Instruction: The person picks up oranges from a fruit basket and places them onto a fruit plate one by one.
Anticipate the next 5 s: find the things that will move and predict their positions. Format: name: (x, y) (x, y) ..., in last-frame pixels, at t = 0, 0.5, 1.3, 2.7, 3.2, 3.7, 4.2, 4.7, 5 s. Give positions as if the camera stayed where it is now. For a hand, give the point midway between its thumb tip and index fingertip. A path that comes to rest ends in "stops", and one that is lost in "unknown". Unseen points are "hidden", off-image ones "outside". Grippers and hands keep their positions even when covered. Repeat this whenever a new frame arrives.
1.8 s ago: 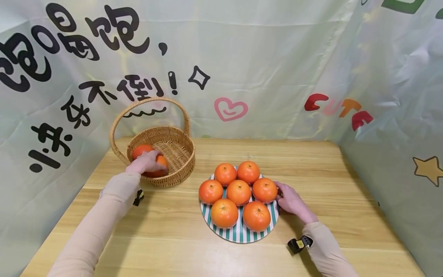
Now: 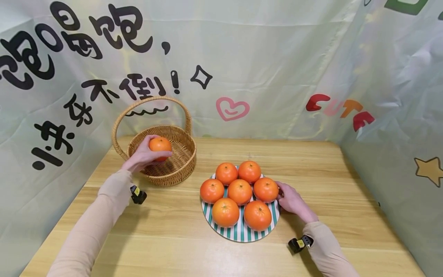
large light orange: (160, 148) (178, 144) (216, 158) (226, 176) stops
left hand: (168, 145) (186, 143) (225, 158) (235, 176) (233, 176) (220, 166) (171, 137) (158, 144) (155, 150)

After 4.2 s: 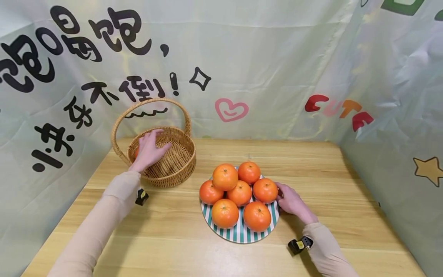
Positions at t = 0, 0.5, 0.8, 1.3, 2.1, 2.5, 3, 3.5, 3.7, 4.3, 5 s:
reddish orange: (143, 155) (147, 156) (150, 157) (152, 158) (153, 160) (155, 158) (162, 149) (188, 147) (204, 150) (250, 176) (260, 191)
left hand: (170, 138) (157, 146) (155, 151) (154, 153) (157, 153) (160, 153) (166, 147) (193, 145) (210, 149) (258, 178) (270, 193)

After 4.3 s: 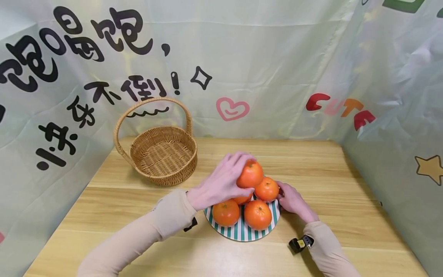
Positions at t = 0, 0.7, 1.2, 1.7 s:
reddish orange: (250, 175) (261, 189) (261, 189) hidden
left hand: (258, 176) (270, 192) (270, 191) unknown

